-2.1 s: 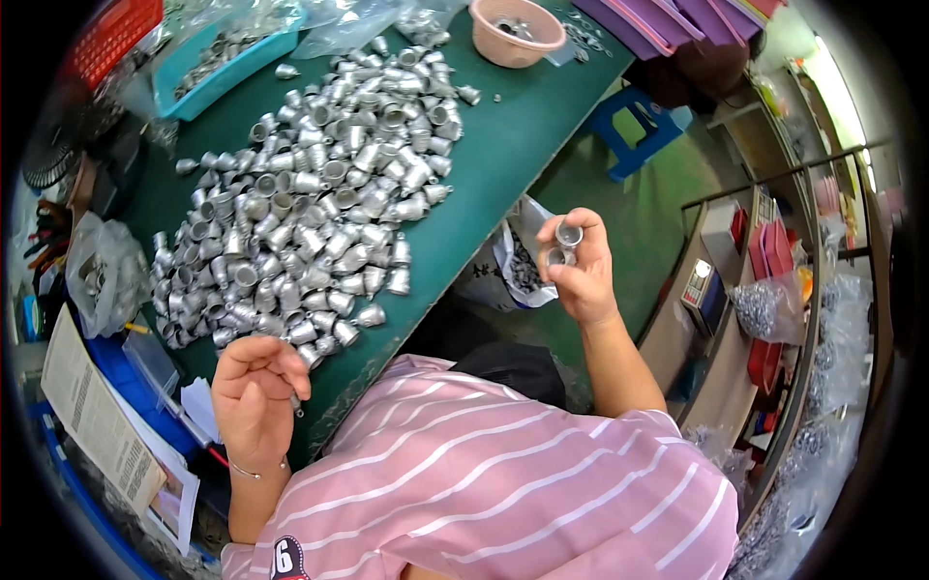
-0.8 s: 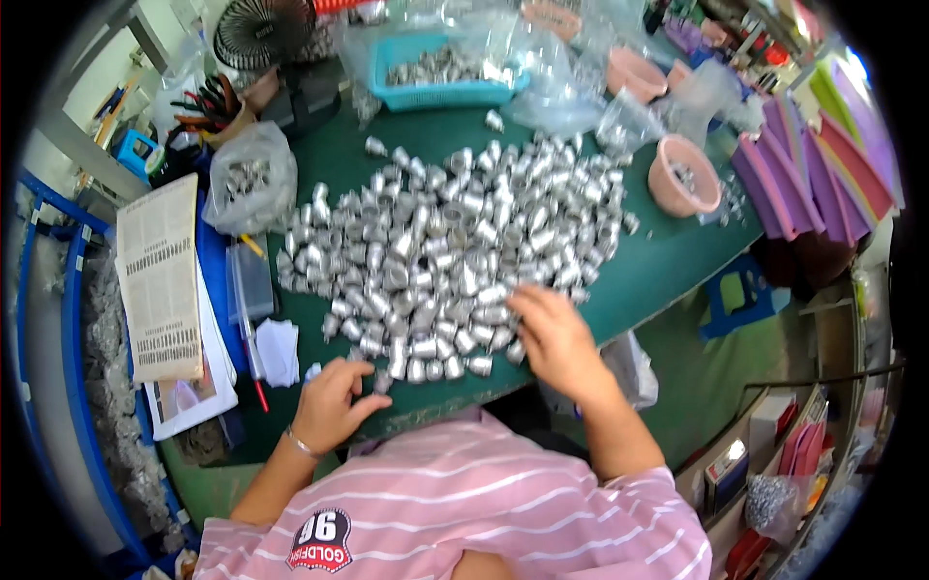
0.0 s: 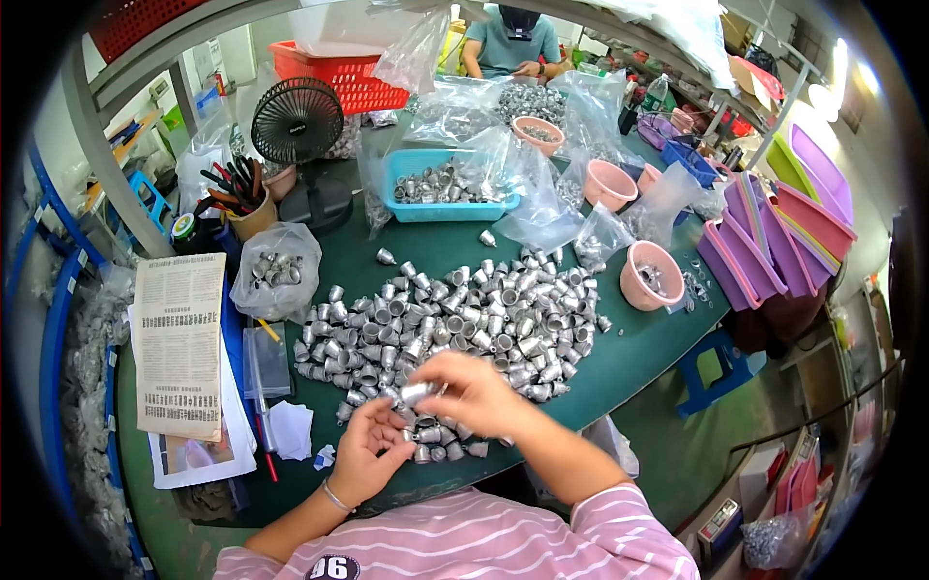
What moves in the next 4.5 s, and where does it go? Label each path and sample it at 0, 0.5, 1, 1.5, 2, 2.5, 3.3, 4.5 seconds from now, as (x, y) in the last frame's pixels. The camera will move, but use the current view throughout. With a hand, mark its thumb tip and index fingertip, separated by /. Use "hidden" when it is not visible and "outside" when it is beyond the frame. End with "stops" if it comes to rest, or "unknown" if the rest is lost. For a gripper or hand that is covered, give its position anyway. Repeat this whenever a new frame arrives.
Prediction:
silver metal bell: (415, 393) (419, 429) (421, 441) (417, 439) (422, 456) (379, 441) (385, 432) (378, 442)
left hand: (409, 444)/(393, 406) (414, 443)/(409, 414) (405, 436)/(414, 429) (414, 458)/(408, 428) (421, 469)/(411, 441) (373, 439)/(377, 418) (412, 436)/(405, 412) (415, 448)/(396, 418)
right hand: (427, 402)/(417, 376) (445, 418)/(431, 408) (427, 428)/(427, 432) (428, 445)/(423, 427) (432, 458)/(424, 440) (438, 421)/(442, 412) (430, 432)/(434, 406) (421, 440)/(414, 421)

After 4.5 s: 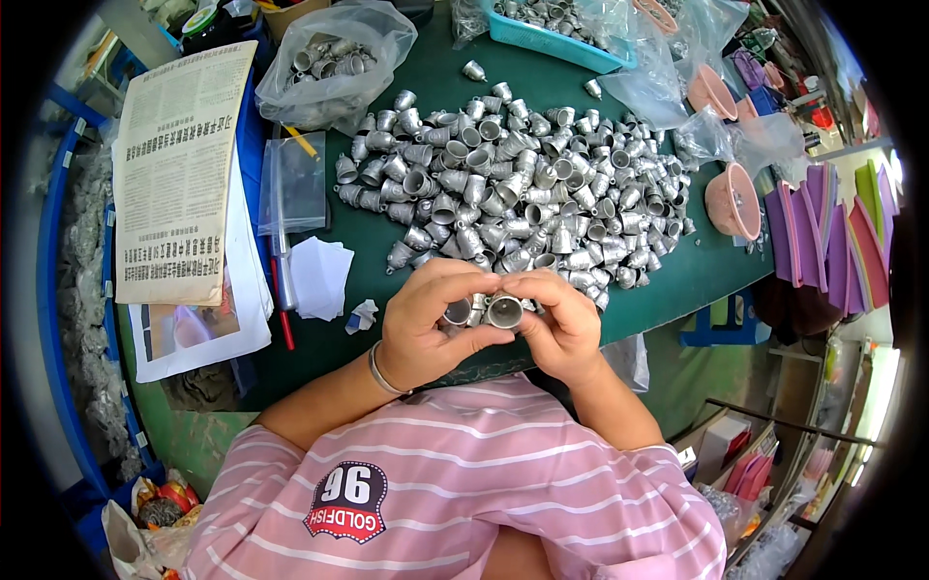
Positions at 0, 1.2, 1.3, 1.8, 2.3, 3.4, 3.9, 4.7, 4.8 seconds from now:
silver metal bell: (457, 310) hidden hidden hidden hidden (474, 310) (471, 314) (480, 324) (484, 326)
silver metal bell: (504, 310) (494, 223) (538, 126) hidden hidden hidden hidden hidden hidden
silver metal bell: (592, 88) (592, 88) (592, 88) (592, 90) (545, 105) (525, 305) (522, 307) (521, 324) (523, 329)
left hand: (503, 323)/(495, 280) (446, 263)/(460, 301) (432, 254)/(455, 292) (421, 246)/(438, 277) (452, 258)/(448, 236) (512, 327)/(507, 288) (509, 331)/(503, 293) (517, 339)/(518, 306) (518, 341)/(518, 310)
right hand: (508, 311)/(509, 287) (501, 217)/(496, 215) (548, 120)/(537, 145) (598, 100)/(600, 97) (552, 127)/(562, 111) (537, 314)/(536, 290) (542, 312)/(540, 287) (525, 329)/(533, 310) (522, 333)/(532, 314)

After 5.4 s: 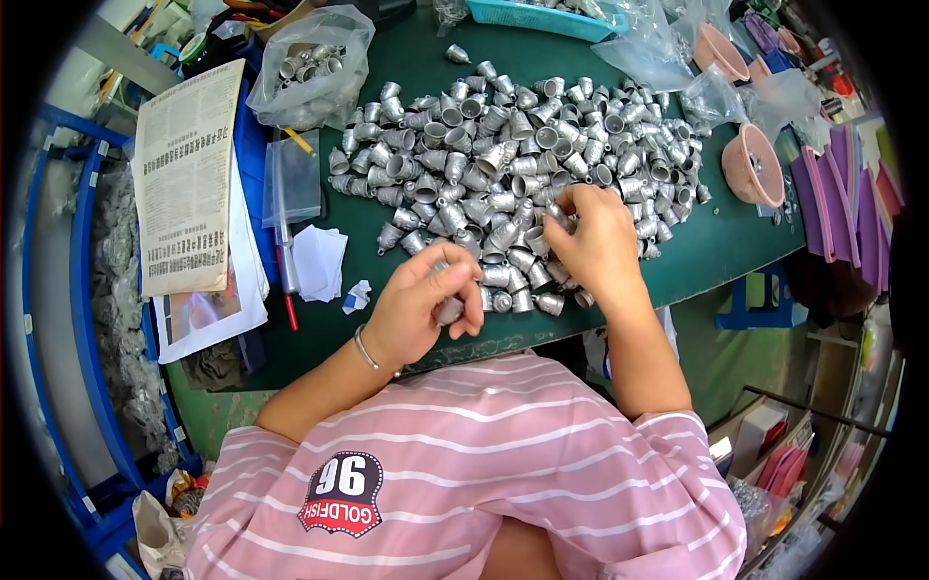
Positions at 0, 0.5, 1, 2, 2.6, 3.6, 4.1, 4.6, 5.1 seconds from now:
silver metal bell: (440, 270) (457, 288) (454, 294) (457, 305) (436, 303) hidden hidden hidden hidden
silver metal bell: (560, 219) (509, 274) (507, 280) (502, 293) (417, 260) (447, 282) (446, 285) (442, 297) (613, 304)
silver metal bell: hidden hidden hidden hidden (537, 238) (502, 275) (502, 275) (492, 284) (609, 275)
left hand: (458, 270)/(466, 276) (502, 301)/(497, 259) (500, 303)/(494, 258) (504, 311)/(497, 275) (445, 258)/(463, 252) (493, 296)/(489, 267) (492, 297)/(485, 258) (492, 309)/(480, 263) (538, 303)/(535, 262)
right hand: (553, 219)/(566, 203) (529, 253)/(522, 255) (520, 288)/(523, 265) (509, 301)/(507, 274) (541, 252)/(547, 226) (514, 282)/(519, 256) (503, 287)/(510, 250) (503, 297)/(501, 269) (635, 263)/(609, 253)

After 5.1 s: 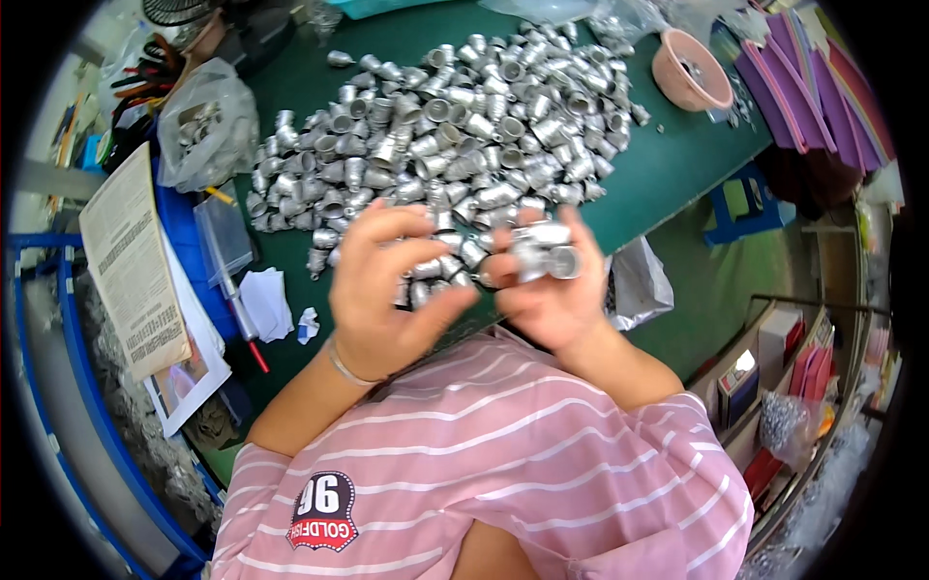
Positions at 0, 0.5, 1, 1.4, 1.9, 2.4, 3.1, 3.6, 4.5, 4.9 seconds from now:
silver metal bell: hidden (544, 257) (516, 267) (454, 277) (446, 278) (431, 269) (436, 286) (434, 268) (371, 274) (418, 301)
silver metal bell: hidden (493, 279) (493, 279) hidden hidden hidden hidden hidden (495, 281) (458, 287)
left hand: (463, 288)/(441, 249) (386, 256)/(383, 243) (434, 293)/(433, 270) (458, 298)/(452, 254) (448, 300)/(440, 260) (433, 291)/(425, 252) (418, 269)/(439, 284) (439, 291)/(426, 251) (394, 267)/(399, 248) (462, 309)/(452, 270)
right hand: (574, 211)/(536, 210) (661, 267)/(660, 263) (530, 275)/(525, 253) (478, 284)/(474, 249) (473, 250)/(455, 257) (467, 269)/(457, 243) (455, 256)/(453, 265) (463, 257)/(450, 246) (505, 293)/(505, 269) (462, 306)/(460, 271)

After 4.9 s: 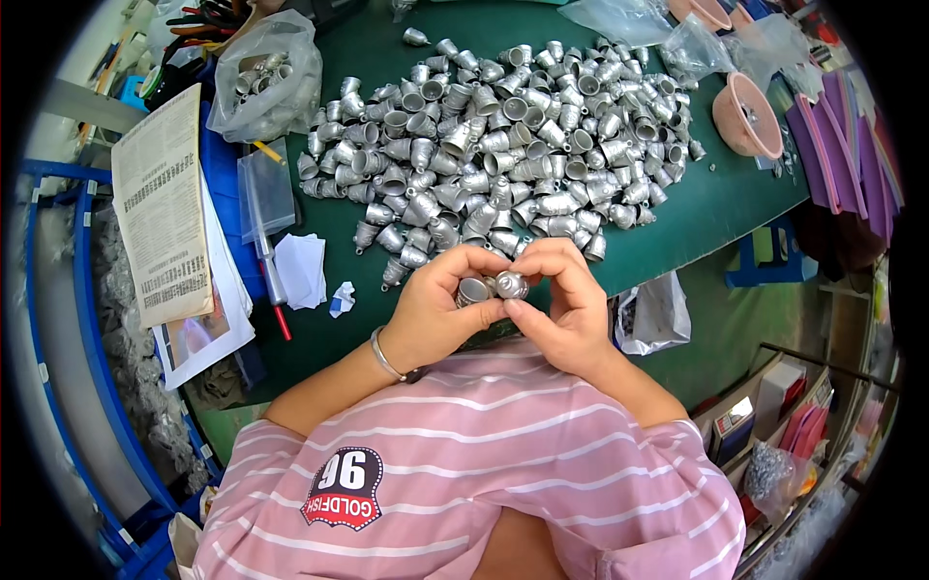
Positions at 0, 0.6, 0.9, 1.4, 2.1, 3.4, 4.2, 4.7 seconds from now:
silver metal bell: (472, 293) (459, 287) (455, 288) (449, 285) (446, 285) hidden hidden hidden
silver metal bell: (509, 286) (505, 277) (502, 277) (498, 271) (492, 275) (452, 291) (448, 287) (441, 299)
left hand: (509, 308)/(505, 268) (497, 297)/(494, 261) (490, 292)/(495, 264) (489, 293)/(490, 251) (492, 292)/(487, 258) (496, 312)/(495, 270) (490, 305)/(490, 264) (489, 301)/(488, 267)
right hand: (511, 305)/(517, 270) (526, 261)/(517, 261) (524, 264)/(517, 261) (515, 283)/(518, 249) (512, 283)/(510, 257) (512, 299)/(516, 272) (507, 295)/(509, 261) (506, 290)/(504, 266)

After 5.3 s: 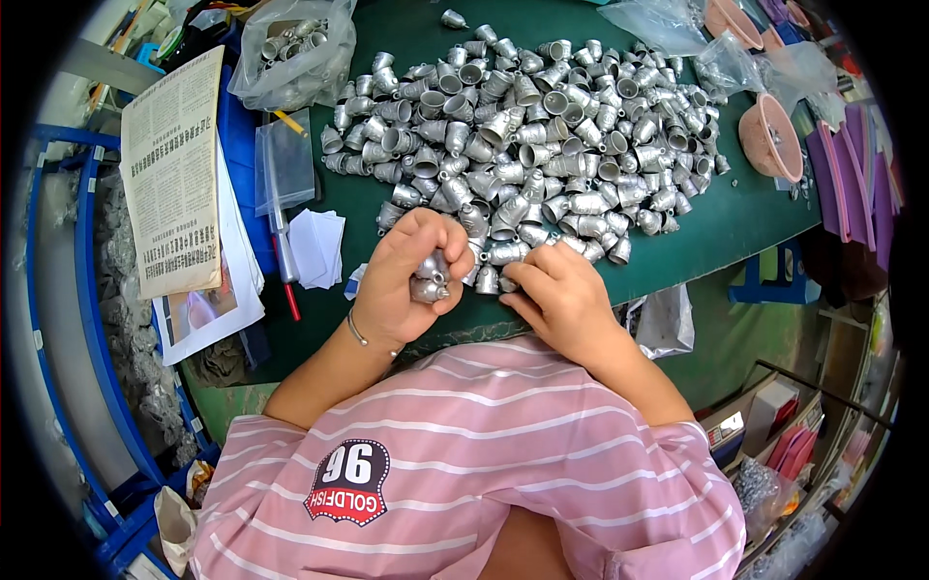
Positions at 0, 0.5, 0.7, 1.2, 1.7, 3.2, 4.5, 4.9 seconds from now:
silver metal bell: (431, 267) (466, 292) (463, 292) (466, 291) (465, 289) (711, 312) hidden hidden
silver metal bell: (509, 283) (525, 282) (521, 282) (526, 281) (524, 280) (705, 334) hidden hidden
left hand: (425, 224)/(439, 239) (509, 309)/(515, 264) (509, 306)/(513, 267) (513, 304)/(518, 266) (510, 302)/(516, 265) (451, 215)/(444, 204) (489, 266)/(484, 226) (487, 275)/(483, 237)
right hand: (514, 301)/(518, 270) (532, 285)/(530, 265) (540, 272)/(529, 264) (542, 277)/(535, 264) (540, 285)/(540, 264) (726, 313)/(720, 298) (509, 253)/(514, 229) (510, 265)/(511, 240)

